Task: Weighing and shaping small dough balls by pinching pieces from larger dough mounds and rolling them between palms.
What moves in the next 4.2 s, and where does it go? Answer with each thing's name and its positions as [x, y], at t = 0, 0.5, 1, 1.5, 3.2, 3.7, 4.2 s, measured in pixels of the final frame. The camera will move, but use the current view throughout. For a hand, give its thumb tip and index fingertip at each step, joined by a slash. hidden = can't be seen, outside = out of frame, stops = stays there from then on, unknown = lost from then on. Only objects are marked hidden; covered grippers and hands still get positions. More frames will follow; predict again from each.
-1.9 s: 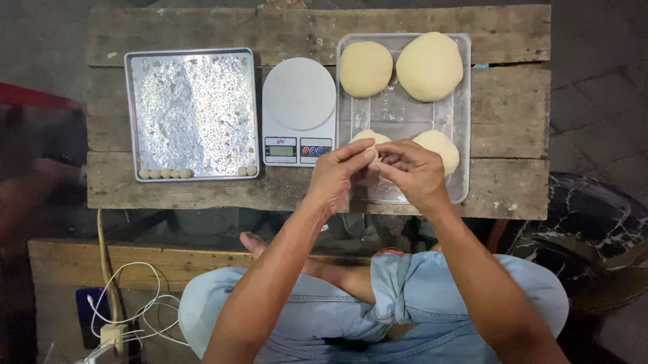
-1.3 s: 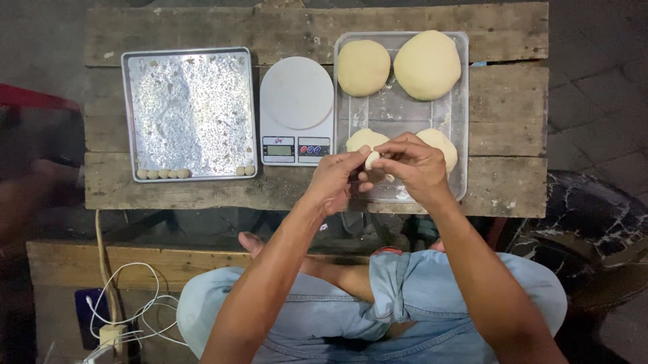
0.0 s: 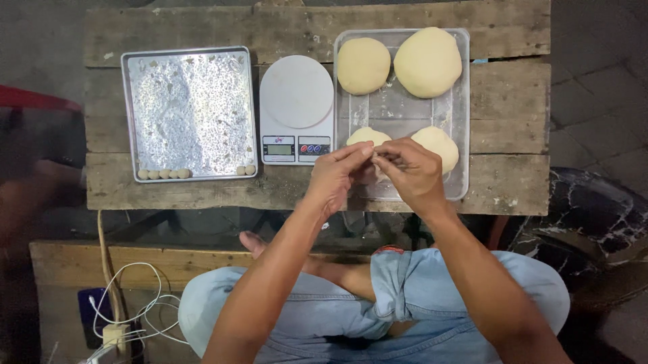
left hand: [373, 149]/[371, 145] [370, 150]/[369, 139] [367, 146]/[373, 136] [361, 153]/[400, 146] [407, 208]/[415, 185] [354, 237]/[404, 187] [402, 216]/[400, 201]
right hand: [376, 157]/[376, 144] [376, 153]/[379, 140] [365, 162]/[373, 148] [367, 211]/[369, 138] [391, 197]/[415, 162] [390, 202]/[410, 140] [385, 207]/[399, 141]

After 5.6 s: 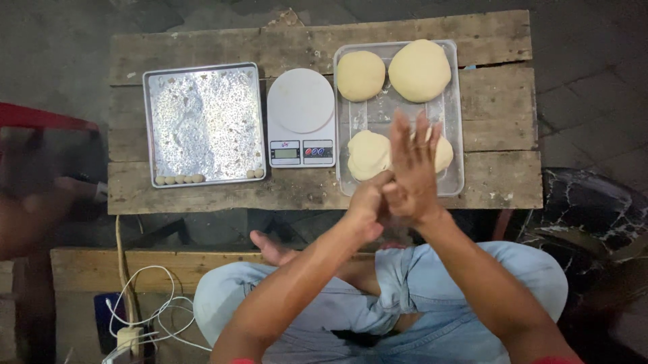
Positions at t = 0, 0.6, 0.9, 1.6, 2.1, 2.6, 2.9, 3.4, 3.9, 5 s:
small dough ball: hidden [216, 159] [241, 172] stops
small dough ball: hidden hidden hidden hidden hidden hidden hidden [393, 173] [390, 166] [366, 192]
left hand: [401, 179]/[405, 180] [221, 162]/[229, 155] [233, 173]/[244, 166] [229, 177]/[243, 163] [241, 172]/[245, 153] [363, 179]/[369, 155] [369, 178]/[377, 156] [369, 182]/[386, 163] [368, 184]/[385, 163] [374, 190]/[384, 162]
right hand: [384, 193]/[395, 129] [477, 142]/[475, 131] [461, 144]/[457, 133] [453, 151]/[448, 141] [397, 181]/[409, 162] [379, 181]/[393, 171] [385, 181]/[391, 174] [388, 177]/[392, 169] [389, 167]/[392, 169] [369, 194]/[373, 185]

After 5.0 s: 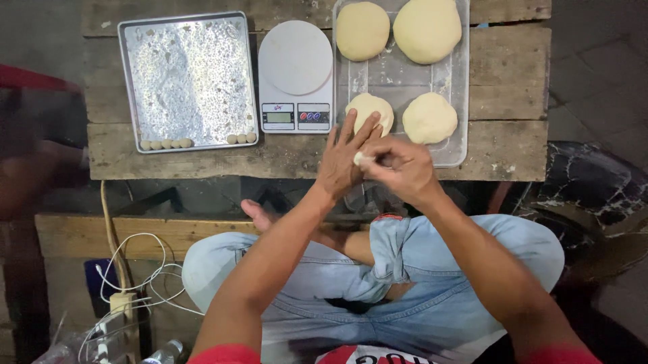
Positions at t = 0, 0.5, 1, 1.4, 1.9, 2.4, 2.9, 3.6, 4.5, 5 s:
small dough ball: [360, 159] [367, 126] [300, 65] [303, 72] [338, 102] [373, 132] [372, 134] [371, 128] [371, 128] [371, 136]
left hand: [369, 158]/[380, 128] [376, 131]/[372, 111] [306, 71]/[303, 61] [311, 80]/[296, 52] [354, 136]/[352, 124] [371, 136]/[369, 124] [367, 130]/[366, 132] [370, 133]/[362, 119] [368, 133]/[362, 121] [365, 129]/[367, 135]
right hand: [364, 161]/[368, 151] [389, 130]/[376, 118] [384, 133]/[382, 113] [381, 136]/[378, 115] [371, 138]/[373, 124] [378, 135]/[381, 127] [375, 138]/[378, 123] [377, 136]/[383, 123] [375, 139]/[380, 122] [372, 142]/[378, 127]

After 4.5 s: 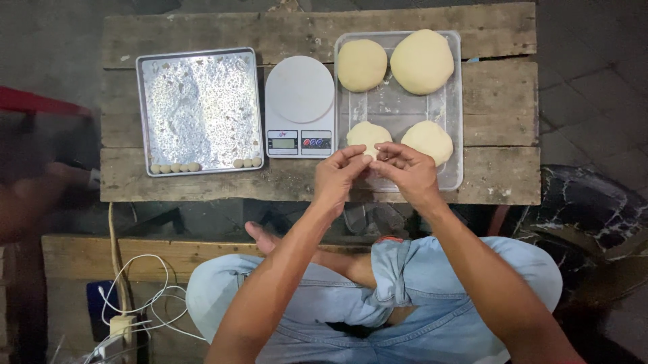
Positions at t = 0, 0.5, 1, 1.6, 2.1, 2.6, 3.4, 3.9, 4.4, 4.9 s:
left hand: [368, 158]/[362, 147] [365, 155]/[367, 160] [369, 157]/[365, 152] [369, 155]/[369, 161] [368, 159]/[362, 151] [367, 154]/[371, 159] [369, 157]/[370, 156] [372, 156]/[368, 151] [368, 159]/[371, 158] [371, 158]/[371, 157]

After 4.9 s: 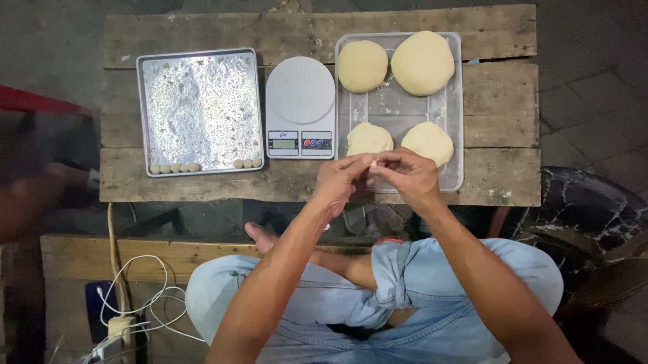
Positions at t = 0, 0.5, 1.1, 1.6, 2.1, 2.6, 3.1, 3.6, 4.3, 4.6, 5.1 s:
small dough ball: [373, 164] [371, 161] [368, 183] [365, 200] [372, 202] hidden hidden hidden hidden hidden [231, 162]
left hand: [373, 158]/[373, 158] [368, 157]/[365, 163] [377, 173]/[389, 172] [370, 195]/[375, 180] [381, 189]/[392, 166] [333, 240]/[337, 175] [388, 195]/[390, 181] [390, 205]/[385, 185] [269, 149]/[276, 142] [229, 154]/[227, 165] [225, 162]/[231, 157]
right hand: [373, 168]/[378, 155] [370, 169]/[380, 162] [374, 193]/[379, 140] outside outside [338, 242]/[340, 168] [339, 264]/[334, 191] [354, 233]/[349, 171] [461, 168]/[456, 139] [508, 135]/[487, 132] [497, 137]/[476, 138]

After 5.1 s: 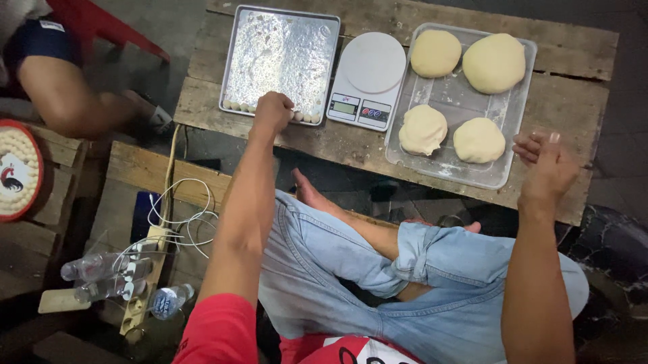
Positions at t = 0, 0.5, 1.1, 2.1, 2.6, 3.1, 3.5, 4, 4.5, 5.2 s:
left hand: [287, 112]/[293, 109] [315, 115]/[311, 107] [326, 119]/[318, 108] [320, 121]/[317, 108] [320, 115]/[319, 107] [318, 115]/[318, 106] [320, 114]/[318, 106] [322, 117]/[323, 102] [399, 124]/[408, 104] [401, 121]/[413, 97]
right hand: [555, 135]/[532, 135] [546, 135]/[526, 137] [529, 137]/[520, 136] [518, 155]/[510, 146] [510, 155]/[505, 144] [508, 159]/[503, 150] [506, 159]/[504, 144] [507, 155]/[509, 142] [431, 151]/[438, 127] [428, 149]/[441, 120]

